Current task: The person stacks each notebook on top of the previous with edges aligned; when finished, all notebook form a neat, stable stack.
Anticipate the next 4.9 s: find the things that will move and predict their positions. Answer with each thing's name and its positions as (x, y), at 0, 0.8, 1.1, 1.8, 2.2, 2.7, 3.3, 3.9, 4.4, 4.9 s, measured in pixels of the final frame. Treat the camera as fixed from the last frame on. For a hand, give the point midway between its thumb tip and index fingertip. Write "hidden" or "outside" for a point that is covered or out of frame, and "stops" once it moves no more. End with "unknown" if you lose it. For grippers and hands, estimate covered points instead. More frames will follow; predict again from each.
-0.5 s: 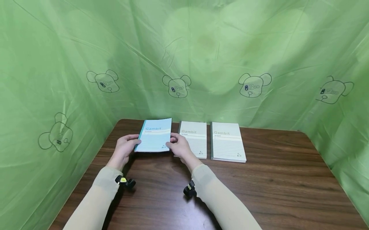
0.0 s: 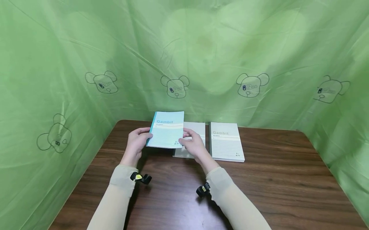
blue notebook: (166, 130) (203, 127) (218, 133) (227, 140) stops
grey notebook: (193, 132) (193, 132) (193, 132) (193, 132) (193, 132) (193, 132) (193, 132) (193, 132) (193, 140) (197, 137)
left hand: (150, 132) (186, 130) (202, 135) (212, 143) (210, 144) (207, 142) (176, 140) (176, 142) (176, 140) (181, 137)
right hand: (180, 135) (218, 133) (233, 139) (241, 147) (241, 149) (237, 143) (200, 145) (197, 146) (199, 144) (209, 138)

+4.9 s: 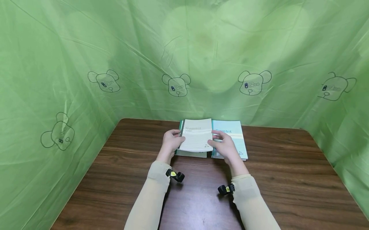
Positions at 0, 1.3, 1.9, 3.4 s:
grey notebook: (197, 135) (229, 138) stops
green notebook: (191, 153) (191, 153) (191, 153) (187, 134)
left hand: (182, 135) (213, 141) (186, 133) (174, 136)
right hand: (210, 136) (243, 145) (209, 140) (201, 139)

